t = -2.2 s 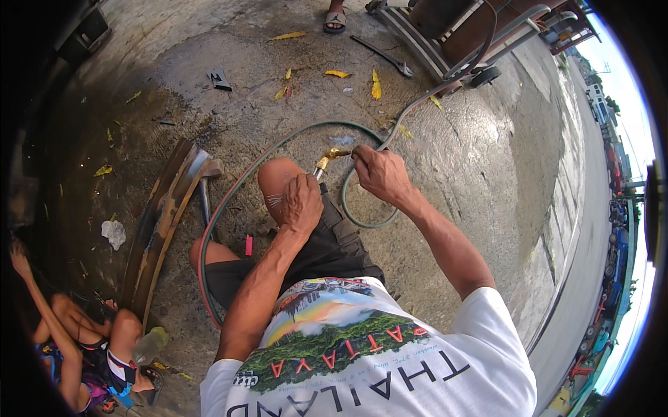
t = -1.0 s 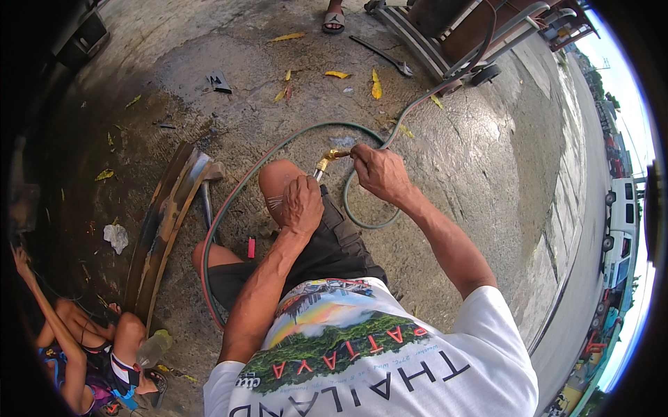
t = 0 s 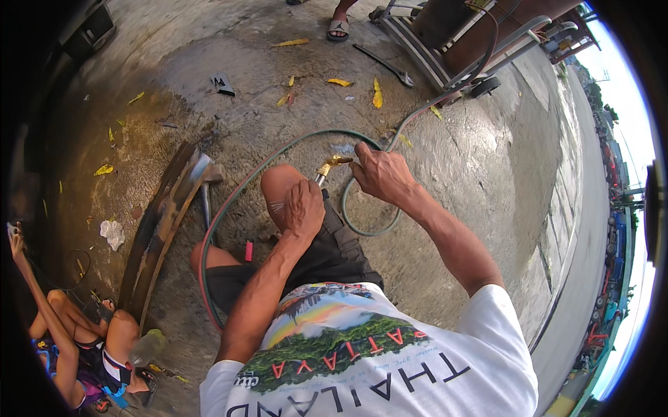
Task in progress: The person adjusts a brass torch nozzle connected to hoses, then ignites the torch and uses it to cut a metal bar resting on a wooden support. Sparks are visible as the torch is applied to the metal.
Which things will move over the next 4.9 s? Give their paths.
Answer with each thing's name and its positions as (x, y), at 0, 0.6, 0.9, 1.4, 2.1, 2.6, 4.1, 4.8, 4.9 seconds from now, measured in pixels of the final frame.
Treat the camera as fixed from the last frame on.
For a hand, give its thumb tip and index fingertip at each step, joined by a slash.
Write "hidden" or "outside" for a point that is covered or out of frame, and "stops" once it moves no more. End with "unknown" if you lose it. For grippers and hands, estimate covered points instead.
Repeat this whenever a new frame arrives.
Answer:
brass cutting torch with hoses: (323, 173) (332, 171) (338, 166) (349, 164) (349, 174) (340, 181) (345, 182) (349, 184) (350, 184)
set of thin tip-cleaner wires: (277, 206) (309, 168) (326, 149) (329, 150) (334, 151) (289, 205) (294, 216) stops
left hand: (315, 196)/(312, 190) (336, 181)/(320, 177) (345, 175)/(332, 168) (349, 175)/(340, 164) (360, 186)/(343, 170) (342, 203)/(330, 185) (333, 207)/(330, 197) stops
right hand: (359, 166)/(365, 158) (366, 169)/(369, 164) (369, 167)/(371, 162) (376, 176)/(379, 170) (387, 183)/(389, 179) (379, 180)/(379, 176) (388, 188)/(395, 183) (391, 194)/(395, 191) (390, 195)/(395, 192)

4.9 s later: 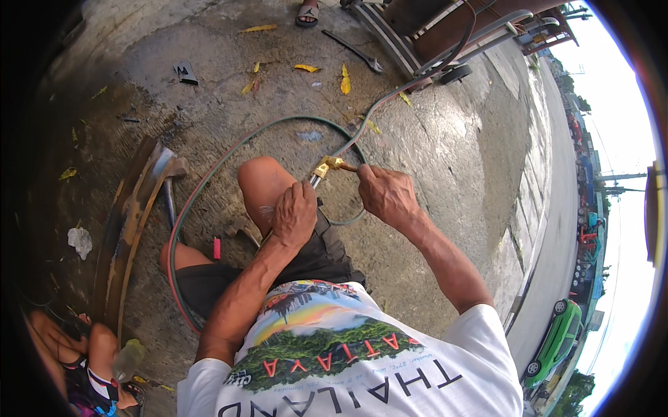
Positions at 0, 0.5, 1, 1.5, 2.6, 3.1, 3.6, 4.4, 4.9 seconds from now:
set of thin tip-cleaner wires: (266, 210) (269, 210) (268, 210) (266, 211) (261, 210) (259, 205) (253, 203) (265, 212) (262, 210)
left hand: (305, 199)/(304, 187) (306, 198)/(306, 190) (305, 196)/(305, 191) (303, 198)/(303, 188) (301, 196)/(299, 189) (296, 193)/(298, 191) (293, 193)/(294, 191) (302, 200)/(303, 196) (304, 198)/(302, 195)
right hand: (363, 182)/(368, 180) (362, 178)/(370, 177) (366, 174)/(368, 174) (362, 173)/(365, 173) (355, 181)/(360, 179) (347, 176)/(350, 177) (344, 182)/(349, 173) (368, 198)/(369, 188) (361, 191)/(360, 186)

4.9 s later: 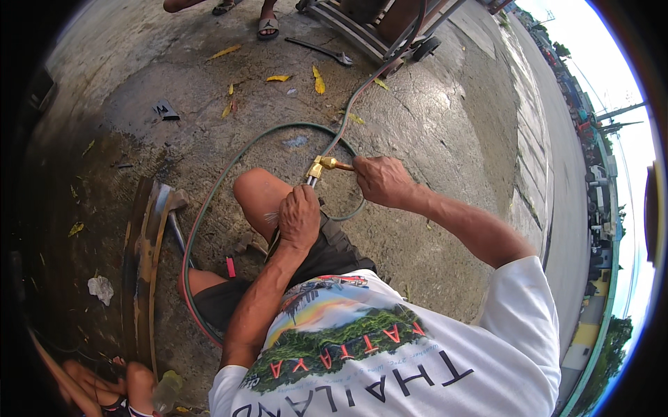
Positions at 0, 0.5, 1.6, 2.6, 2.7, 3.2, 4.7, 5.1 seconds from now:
brass cutting torch with hoses: (314, 173) (312, 174) (308, 176) (307, 177) (307, 178) (306, 176) (300, 174) (298, 175)
left hand: (309, 196)/(306, 194) (305, 197)/(302, 190) (300, 199)/(299, 196) (299, 201)/(299, 200) (299, 202)/(299, 201) (299, 200)/(298, 197) (293, 201)/(292, 197) (294, 196)/(292, 197)
right hand: (362, 176)/(360, 171) (359, 171)/(355, 178) (355, 180)/(356, 179) (354, 182)/(357, 182) (354, 182)/(357, 183) (353, 172)/(354, 176) (345, 172)/(348, 168) (343, 173)/(348, 168)

